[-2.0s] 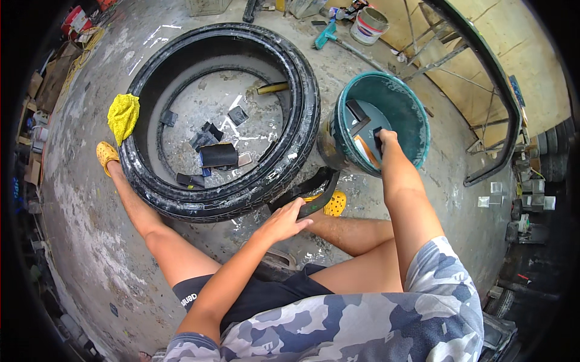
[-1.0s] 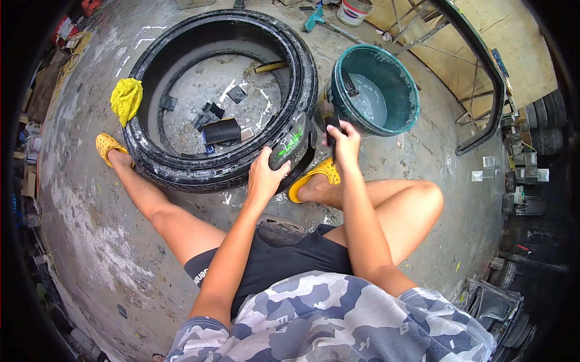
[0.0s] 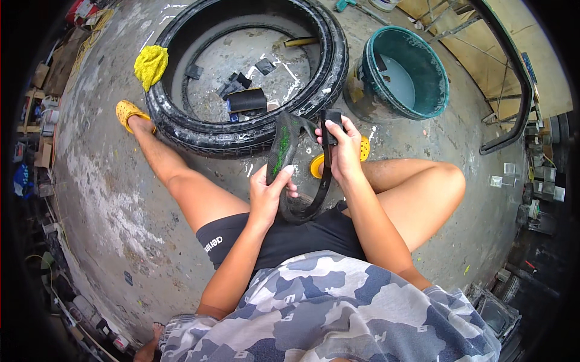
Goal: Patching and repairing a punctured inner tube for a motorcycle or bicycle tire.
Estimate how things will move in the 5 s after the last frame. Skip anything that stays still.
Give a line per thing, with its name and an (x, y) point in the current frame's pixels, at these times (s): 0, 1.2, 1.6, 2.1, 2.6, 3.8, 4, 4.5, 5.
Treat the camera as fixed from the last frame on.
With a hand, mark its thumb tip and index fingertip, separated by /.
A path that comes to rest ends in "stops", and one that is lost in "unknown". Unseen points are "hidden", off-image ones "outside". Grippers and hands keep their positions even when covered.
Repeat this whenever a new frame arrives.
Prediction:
carbon-fiber ring-shaped cover with green markings: (290, 158) (274, 181) (273, 183) (285, 184) stops
black sandpaper-wrapped sanding block: (332, 125) (306, 135) (290, 140) (297, 135) (301, 139) (305, 154) (304, 150) (307, 154) (300, 137)
left hand: (289, 166)/(289, 171) (268, 153)/(266, 119) (265, 137)/(256, 125) (274, 144)/(274, 127) stops
right hand: (326, 121)/(327, 117) (302, 132)/(302, 124) (287, 145)/(290, 133) (291, 147)/(295, 136) (291, 146)/(295, 141) (300, 162)/(302, 157) (294, 153)/(298, 145) (296, 155)/(299, 149) (294, 147)/(297, 144)

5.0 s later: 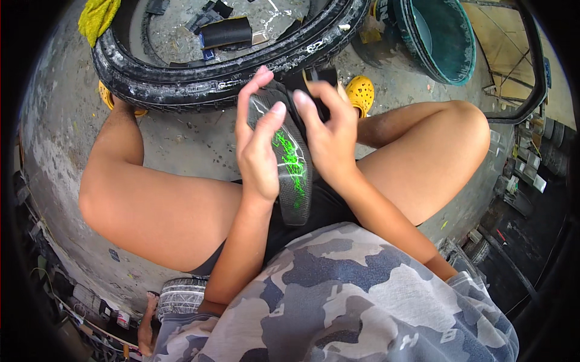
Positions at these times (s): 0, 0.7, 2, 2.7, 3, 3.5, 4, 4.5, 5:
carbon-fiber ring-shaped cover with green markings: (292, 157) (285, 155) (282, 152) (276, 149) (277, 147) (276, 149) (273, 151) (279, 150) (281, 141)
black sandpaper-wrapped sanding block: (312, 89) (318, 77) (318, 116) (305, 159) (332, 159) (307, 116) (295, 101) (300, 96) (318, 121)
left hand: (275, 107)/(272, 77) (271, 105)/(269, 74) (267, 109)/(267, 77) (259, 110)/(257, 76) (260, 112)/(260, 77) (260, 112)/(259, 75) (259, 112)/(251, 74) (262, 111)/(252, 73) (266, 109)/(257, 72)
right hand: (303, 103)/(305, 97) (310, 75)/(308, 71) (307, 128)/(300, 107) (316, 179)/(293, 104) (330, 173)/(317, 121) (296, 126)/(298, 104) (294, 115)/(295, 94) (289, 106)/(290, 86) (301, 117)/(302, 101)

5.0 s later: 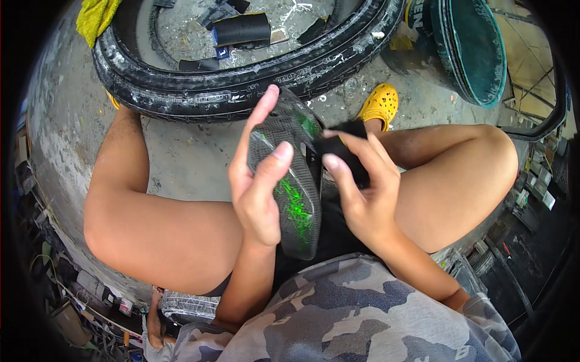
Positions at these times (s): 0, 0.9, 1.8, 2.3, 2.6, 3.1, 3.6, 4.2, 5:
carbon-fiber ring-shaped cover with green markings: (299, 179) (303, 187) (303, 188) (306, 194) (305, 192) (299, 178) (301, 183) (302, 189) (275, 151)
black sandpaper-wrapped sanding block: (343, 152) (343, 149) (346, 148) (326, 109) (325, 109) (363, 131) (314, 110) (312, 115) (321, 117)
left hand: (283, 143)/(272, 88) (278, 135)/(285, 96) (280, 138)/(283, 97) (285, 131)/(277, 90) (280, 131)/(273, 91) (275, 136)/(271, 94) (276, 134)/(274, 93) (275, 133)/(269, 94) (264, 140)/(215, 114)
right hand: (323, 146)/(325, 127) (320, 144)/(324, 126) (320, 132)/(324, 128) (319, 113)/(323, 112) (316, 109)/(321, 108) (349, 117)/(348, 126) (312, 108)/(318, 112) (313, 111)/(316, 114) (313, 95)/(311, 103)

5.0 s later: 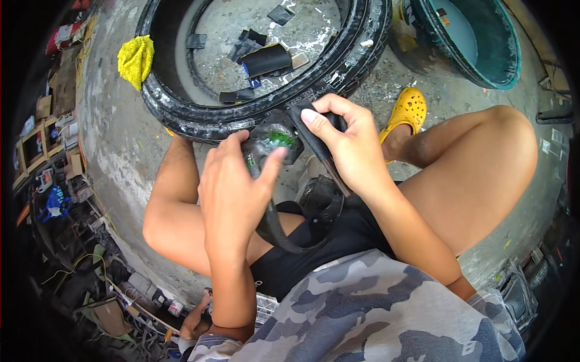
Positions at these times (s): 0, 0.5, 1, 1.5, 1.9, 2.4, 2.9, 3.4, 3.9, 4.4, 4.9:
carbon-fiber ring-shaped cover with green markings: (288, 163) (276, 161) (273, 156) (277, 161) (285, 164) (285, 163) (286, 163) (286, 159) (310, 119) (310, 121) (318, 116)
black sandpaper-wrapped sanding block: (315, 131) (321, 143) (315, 138) (309, 137) (318, 149) (322, 146) (312, 145) (282, 106) (316, 86) (320, 118) (301, 62)
left hand: (276, 155)/(240, 137) (258, 147)/(241, 140) (265, 152)/(243, 139) (245, 142)/(245, 139) (254, 143)/(252, 138) unknown
right hand: (304, 114)/(307, 121) (303, 125)/(308, 132) (306, 122)/(307, 130) (295, 147)/(295, 137) (306, 141)/(305, 133) (307, 143)/(305, 140) (300, 144)/(303, 142) (280, 106)/(284, 102) (310, 88)/(312, 81) (313, 114)/(313, 105) (303, 62)/(308, 60)

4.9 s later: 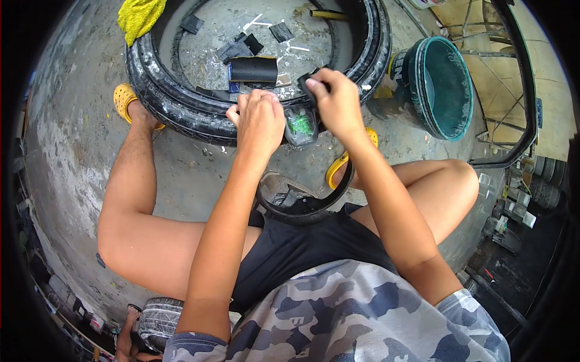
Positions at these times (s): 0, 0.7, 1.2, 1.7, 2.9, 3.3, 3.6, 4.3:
black sandpaper-wrapped sanding block: (311, 85) (330, 124) (324, 90) (320, 110) (322, 126) (313, 106) (330, 108) (319, 110)
right hand: (314, 86)/(316, 85) (320, 117)/(321, 110) (317, 100)/(319, 92) (312, 111)/(314, 108) (315, 122)/(315, 115) (309, 104)/(309, 101) (329, 97)/(333, 94) (315, 103)/(318, 91)

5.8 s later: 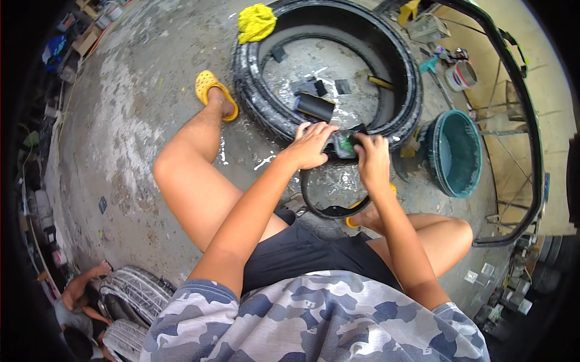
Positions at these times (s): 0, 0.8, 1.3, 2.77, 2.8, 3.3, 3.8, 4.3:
carbon-fiber ring-shaped cover with green markings: (342, 152) (355, 147) (359, 147) (369, 144) (369, 143) (365, 145) (368, 144) (367, 152)
black sandpaper-wrapped sanding block: (359, 138) (365, 121) (371, 143) (375, 122) (372, 120) (377, 149) (377, 121) (393, 145)
left hand: (324, 158)/(336, 128) (340, 148)/(347, 127) (346, 148)/(351, 128) (351, 146)/(355, 129) (350, 147)/(355, 130) (349, 148)/(355, 130) (353, 146)/(356, 130) (356, 147)/(359, 130)
right hand: (359, 146)/(360, 135) (365, 131)/(366, 119) (368, 141)/(371, 130) (376, 130)/(377, 123) (374, 128)/(375, 121) (376, 145)/(375, 137) (379, 125)/(383, 119) (386, 137)/(391, 132)

